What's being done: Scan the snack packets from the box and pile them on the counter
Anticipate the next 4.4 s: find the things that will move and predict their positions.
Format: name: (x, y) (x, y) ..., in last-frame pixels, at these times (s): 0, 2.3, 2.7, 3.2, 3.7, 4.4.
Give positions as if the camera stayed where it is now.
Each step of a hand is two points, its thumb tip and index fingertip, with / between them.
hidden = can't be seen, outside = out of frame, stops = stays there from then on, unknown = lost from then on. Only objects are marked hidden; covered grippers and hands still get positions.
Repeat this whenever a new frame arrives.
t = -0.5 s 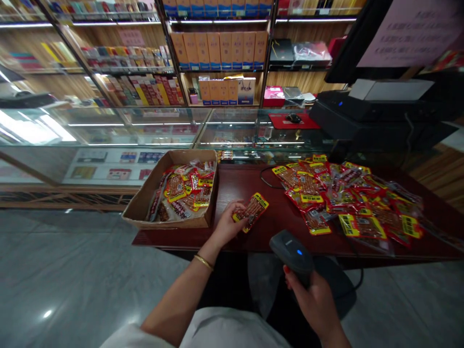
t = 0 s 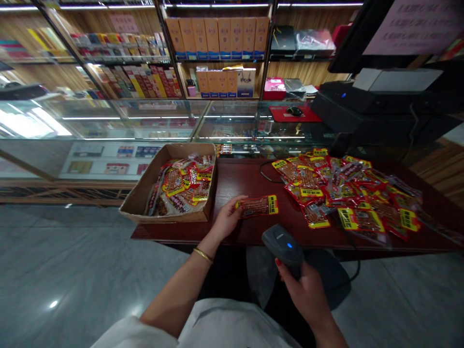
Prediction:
black handheld barcode scanner: (283, 247) (284, 254) (292, 252) (301, 256) (294, 253) (293, 253)
red and yellow snack packet: hidden hidden (173, 170) (261, 199) (263, 205) (263, 207)
right hand: (278, 260)/(276, 257) (277, 271)/(279, 271) (284, 268)/(285, 268) (292, 271)/(291, 273) (286, 266)/(286, 269) (286, 266)/(286, 270)

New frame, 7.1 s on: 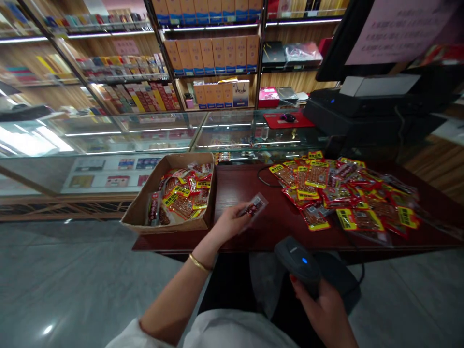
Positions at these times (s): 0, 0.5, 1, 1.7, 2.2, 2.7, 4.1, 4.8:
black handheld barcode scanner: (299, 262) (295, 253) (296, 251) (299, 251) (308, 258) (339, 250) (300, 234) (298, 233)
clear packet of dark snack: (251, 209) (253, 217) (253, 218) (253, 217) (274, 209) (390, 170) hidden hidden
red and yellow snack packet: hidden hidden hidden hidden hidden hidden (186, 204) (234, 221)
left hand: (254, 216)/(258, 209) (255, 229)/(263, 213) (251, 230)/(262, 215) (255, 228)/(261, 213) (278, 217)/(282, 202) (385, 178)/(396, 179) (184, 206)/(194, 199) (243, 217)/(245, 206)
right hand: (293, 277)/(293, 278) (291, 267)/(290, 262) (291, 266)/(290, 263) (293, 266)/(292, 262) (307, 272)/(299, 262) (338, 260)/(328, 258) (294, 248)/(295, 256) (292, 246)/(292, 251)

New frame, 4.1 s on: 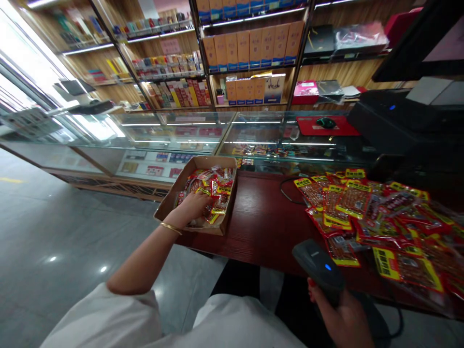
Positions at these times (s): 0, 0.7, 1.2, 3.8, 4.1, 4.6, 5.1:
black handheld barcode scanner: (320, 268) (318, 267) (305, 265) (304, 266) (307, 267) (311, 269) (298, 283)
red and yellow snack packet: (207, 206) (249, 236) (260, 233) hidden hidden hidden hidden
long clear packet of dark snack: (181, 206) (181, 206) (181, 206) (182, 201) (189, 198) (251, 217) (251, 224)
left hand: (205, 209)/(214, 202) (258, 235)/(262, 222) (263, 235)/(272, 225) (190, 209)/(188, 198) (195, 199)/(196, 193) (249, 201)/(263, 207) (256, 211)/(265, 216)
right hand: (310, 283)/(309, 288) (308, 281)/(307, 283) (301, 280)/(299, 273) (298, 283)/(298, 278) (301, 283)/(300, 280) (303, 285)/(301, 280) (297, 299)/(290, 285)

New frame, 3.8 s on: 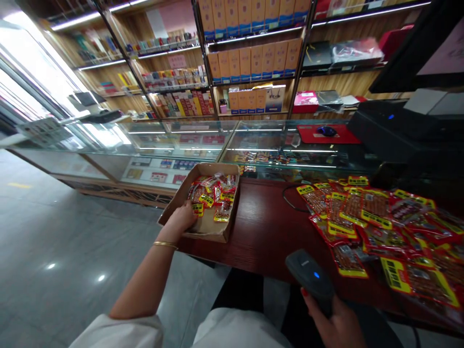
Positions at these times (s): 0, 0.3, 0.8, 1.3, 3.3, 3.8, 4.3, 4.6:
black handheld barcode scanner: (310, 276) (313, 277) (318, 279) (304, 294) hidden (311, 287) (316, 286) (318, 288)
long clear packet of dark snack: (186, 208) (193, 204) (255, 224) (255, 232) (403, 215) stops
small clear packet of dark snack: (207, 218) (207, 218) (207, 218) (207, 218) (207, 218) (204, 215) (218, 212) (239, 223)
left hand: (194, 215)/(192, 205) (199, 206)/(200, 199) (253, 208)/(267, 214) (259, 218)/(269, 223) (211, 204)/(210, 199) (209, 222)/(208, 211) (217, 198)/(223, 202) (238, 196)/(247, 212)
right hand: (305, 295)/(304, 289) (307, 295)/(306, 292) (309, 296)/(307, 292) (303, 311)/(296, 297) unknown

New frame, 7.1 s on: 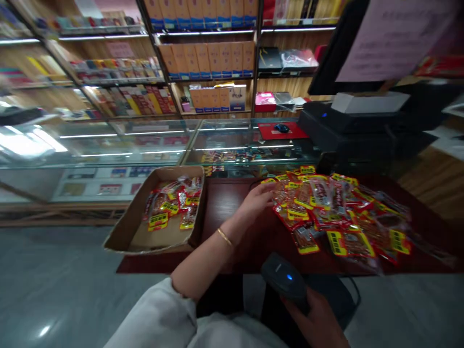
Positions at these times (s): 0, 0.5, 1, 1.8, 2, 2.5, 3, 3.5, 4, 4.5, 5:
black handheld barcode scanner: (285, 278) (266, 275) (272, 277) (286, 279) (284, 279) (285, 272) (279, 269) (285, 271) (318, 293) (302, 279) (276, 273)
red and yellow snack packet: hidden (156, 222) (156, 220) (241, 241) (245, 240) (242, 240) (245, 240) (253, 245) (303, 202) hidden hidden
left hand: (274, 195)/(275, 187) (172, 209)/(170, 202) (152, 209)/(157, 206) (229, 235)/(228, 223) (242, 245)/(237, 224) (242, 247)/(248, 223) (241, 247)/(247, 217) (253, 246)/(259, 221) (301, 211)/(311, 199) unknown
right hand: (284, 295)/(279, 286) (265, 292)/(261, 284) (270, 295)/(267, 286) (283, 298)/(279, 290) (280, 296)/(276, 289) (282, 289)/(280, 285) (276, 284)/(274, 278) (285, 289)/(280, 279) (314, 310)/(308, 300) (297, 297)/(293, 291) (272, 290)/(270, 286)

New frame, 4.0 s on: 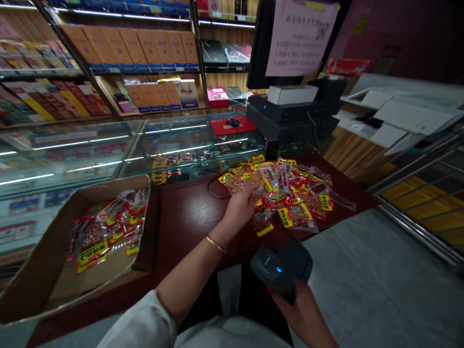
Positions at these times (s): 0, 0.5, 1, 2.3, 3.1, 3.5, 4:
black handheld barcode scanner: (274, 271) (260, 264) (237, 267) (241, 261) (237, 258) stops
small clear packet with red label: hidden hidden (104, 216) (187, 246) (186, 246) (187, 245) (193, 245)
right hand: (271, 288)/(267, 280) (256, 282)/(254, 278) (234, 286)/(234, 281) (236, 279)/(238, 277) (235, 273)/(237, 273) (234, 273)/(237, 276) (232, 272)/(233, 271)

